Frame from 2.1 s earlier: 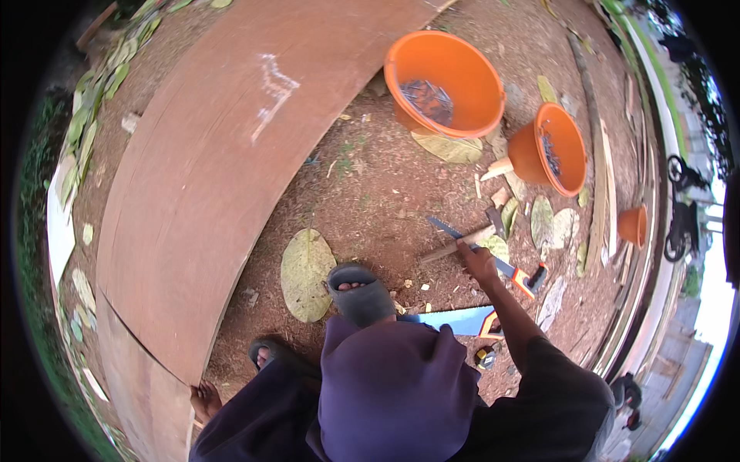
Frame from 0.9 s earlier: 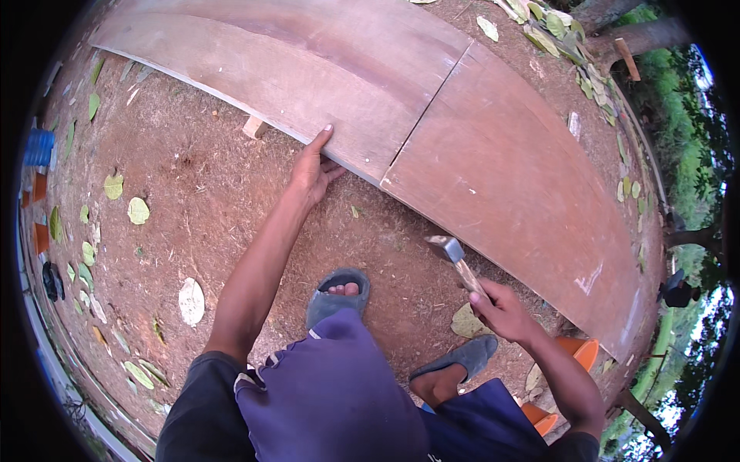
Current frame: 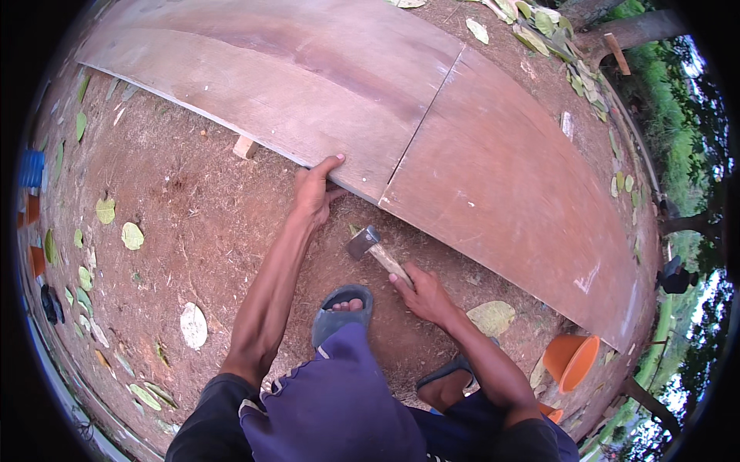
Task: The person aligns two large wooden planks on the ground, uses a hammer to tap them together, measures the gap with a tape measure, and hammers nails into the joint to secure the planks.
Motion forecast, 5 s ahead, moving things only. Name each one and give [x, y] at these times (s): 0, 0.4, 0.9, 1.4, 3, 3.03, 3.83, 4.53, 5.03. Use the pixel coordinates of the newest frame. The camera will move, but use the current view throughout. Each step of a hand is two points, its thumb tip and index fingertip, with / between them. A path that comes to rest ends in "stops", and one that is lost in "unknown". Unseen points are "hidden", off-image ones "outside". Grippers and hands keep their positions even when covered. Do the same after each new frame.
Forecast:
hatchet with wooden handle: [384, 258] [383, 264] [387, 261] [417, 224] [433, 221] [434, 213] [511, 351] [498, 350] [498, 350]
pale plywood sheet with dark streak: [289, 75] [303, 63] stops
left hand: [341, 156]/[340, 160] [344, 159]/[343, 164] [334, 155]/[335, 158] [341, 154]/[336, 159] [346, 158]/[334, 159] [343, 162]/[332, 164] [375, 254]/[371, 261] [437, 185]/[420, 175] [461, 258]/[451, 246]
right hand: [392, 276]/[403, 281] [393, 276]/[409, 278] [401, 280]/[408, 282] [418, 248]/[428, 244] [406, 226]/[408, 243] [408, 238]/[411, 252] [505, 370]/[510, 370] [551, 350]/[550, 346] [571, 354]/[573, 353]

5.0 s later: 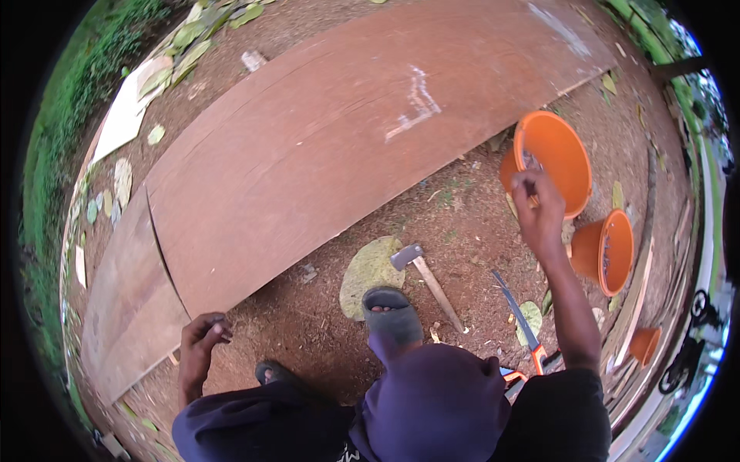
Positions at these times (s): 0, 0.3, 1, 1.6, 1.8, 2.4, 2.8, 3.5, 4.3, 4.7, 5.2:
hatchet with wooden handle: [427, 280] [427, 280] [463, 244] [238, 305] [223, 311] [188, 301] [199, 301] [203, 300] [208, 296] [208, 302] [200, 309]
small bunch of nails: [530, 176] [339, 330] [217, 319] [219, 317] [219, 319] [218, 321] [218, 319] [219, 318] [190, 319] [204, 312] [204, 310]
left hand: [221, 326]/[225, 316] [339, 339]/[345, 332] [216, 325]/[227, 330] [219, 324]/[229, 326] [219, 323]/[230, 329] [219, 325]/[230, 334] [219, 324]/[230, 332] [219, 323]/[231, 329] [194, 322]/[194, 315] [208, 316]/[207, 309] [207, 315]/[208, 309]
right hand: [509, 190]/[511, 186] [350, 341]/[348, 332] [463, 266]/[472, 254] [247, 319]/[254, 307] [232, 322]/[244, 311] [197, 328]/[210, 317] [208, 326]/[220, 316] [212, 327]/[224, 316] [222, 312]/[236, 314] [222, 319]/[238, 316] [215, 323]/[230, 319]

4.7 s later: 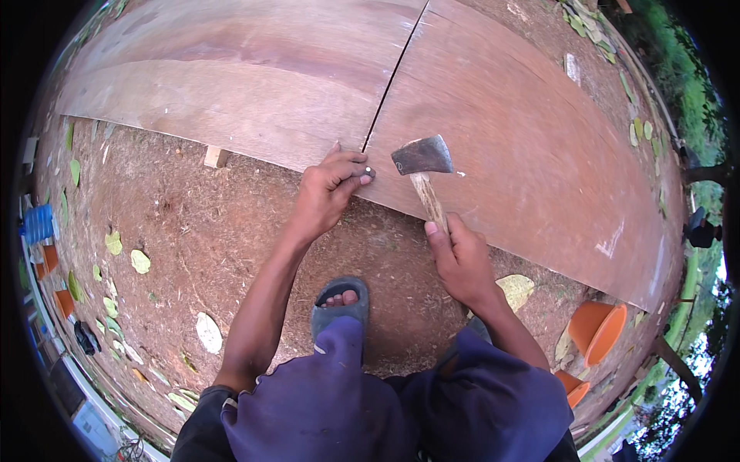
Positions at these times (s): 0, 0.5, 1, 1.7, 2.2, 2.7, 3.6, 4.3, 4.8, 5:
hatchet with wooden handle: [425, 188] [407, 181] [435, 174] [416, 183] [425, 267] [428, 263] [411, 261] [378, 251] [376, 227] [377, 232]
small bunch of nails: [367, 171] [368, 170] [370, 176] [368, 174] [337, 195] [338, 197] [284, 189] [271, 185] [275, 195] [272, 194]
left hand: [367, 181]/[375, 174] [367, 179]/[374, 174] [368, 182]/[374, 174] [365, 179]/[372, 174] [341, 197]/[346, 198] [340, 194]/[346, 194] [291, 188]/[296, 184] [272, 182]/[278, 174] [274, 192]/[282, 186] [271, 190]/[279, 183]
right hand: [430, 226]/[439, 237] [419, 221]/[429, 230] [428, 221]/[443, 219] [423, 227]/[436, 223] [441, 282]/[455, 276] [489, 230]/[479, 234] [427, 286]/[435, 279] [395, 259]/[411, 271] [396, 255]/[409, 261] [395, 252]/[408, 258]

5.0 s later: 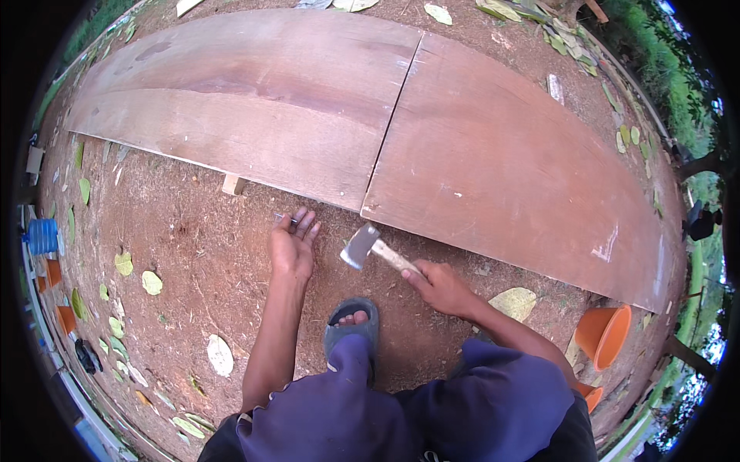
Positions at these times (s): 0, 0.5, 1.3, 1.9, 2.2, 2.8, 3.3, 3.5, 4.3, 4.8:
hatchet with wooden handle: [385, 253] [377, 257] [394, 275] [406, 288] [406, 288] [419, 267] [441, 292] stops
reddish plywood sheet with white mark: [517, 163] [517, 163] [533, 155] [533, 156] [532, 160] [519, 167] [518, 173] stops
pale plywood sheet with dark streak: [246, 95] [246, 95] [243, 72] [246, 73] [247, 79] [255, 94] [267, 100] stops
small bunch of nails: [287, 219] hidden hidden hidden hidden hidden [305, 223] [307, 224] [322, 183] [313, 160]
left hand: [285, 216]/[292, 210] [299, 192]/[303, 192] [285, 175]/[298, 171] [283, 175]/[299, 168] [283, 178]/[299, 172] [296, 195]/[305, 195] [307, 221]/[310, 222] [313, 224]/[314, 226] [326, 185]/[323, 176] [319, 160]/[322, 158]
right hand: [403, 270]/[414, 276] [392, 286]/[402, 282] [418, 285]/[435, 287] [434, 289]/[449, 291] [434, 297]/[455, 296] [441, 280]/[455, 280] [557, 279]/[543, 279] [568, 276]/[552, 277] [616, 303]/[606, 303] [610, 290]/[606, 286]

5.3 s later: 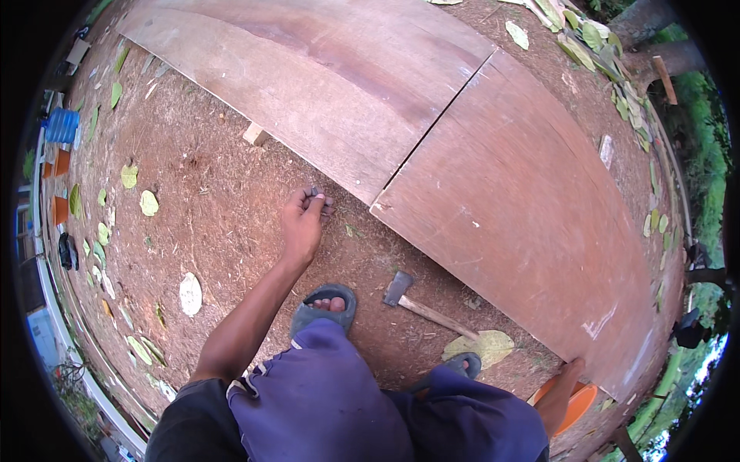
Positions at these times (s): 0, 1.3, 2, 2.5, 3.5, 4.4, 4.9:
hatchet with wooden handle: [424, 311] [424, 311] [479, 349] [504, 408] stops
reddish plywood sheet with white mark: [538, 222] [549, 233] [549, 233] [549, 233] [549, 233] [572, 220] [611, 213]
pale plywood sheet with dark streak: [314, 67] [314, 67] [314, 67] [314, 67] [314, 67] [302, 41] [344, 22]
long pale wooden beam: hidden hidden hidden hidden hidden [416, 210] [545, 191]
small bunch of nails: [314, 196] [339, 231] [397, 257] [366, 262] [457, 289] hidden hidden
left hand: [319, 193]/[324, 194] [342, 237]/[344, 231] [398, 261]/[404, 256] [362, 264]/[371, 265] [454, 291]/[462, 294] [486, 236]/[500, 231] [542, 223]/[560, 218]
right hand: [583, 355]/[581, 350] [487, 337]/[500, 330] [479, 370]/[487, 358] [532, 412]/[525, 402] [542, 381]/[544, 373] [463, 405]/[475, 403] [472, 412]/[483, 409]

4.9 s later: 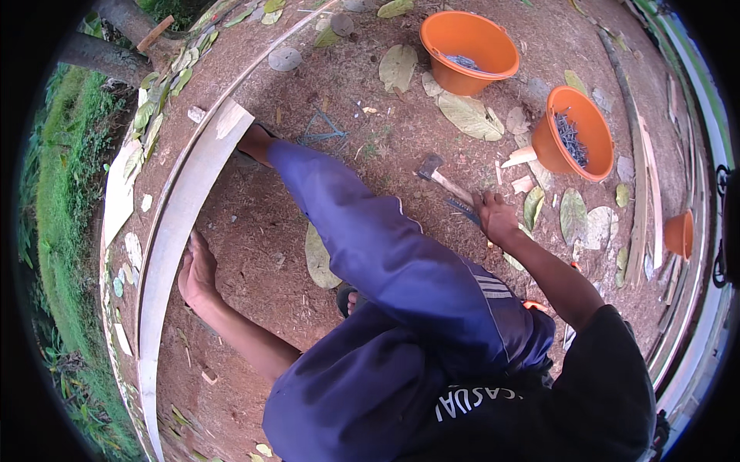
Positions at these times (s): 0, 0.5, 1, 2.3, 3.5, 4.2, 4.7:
reddish plywood sheet with white mark: [191, 144] [243, 158] [237, 172] [241, 166] [232, 198] [236, 176] [245, 181]
pale plywood sheet with dark streak: [138, 352] [144, 358] [144, 387] [165, 385] [165, 384] [168, 387] [151, 378]
long pale wooden beam: [157, 271] [202, 339] [210, 358] [221, 322] [219, 350] [229, 338] [217, 356]
left hand: [186, 246]/[183, 228] [249, 263]/[243, 247] [264, 254]/[263, 242] [279, 238]/[270, 230] [200, 355]/[217, 363] [247, 322]/[245, 278] [239, 304]/[236, 268]
right hand: [475, 210]/[475, 192] [467, 190]/[466, 178] [318, 114]/[315, 109] [313, 114]/[314, 111] [329, 111]/[323, 109] [330, 114]/[322, 111] [332, 119]/[321, 121]

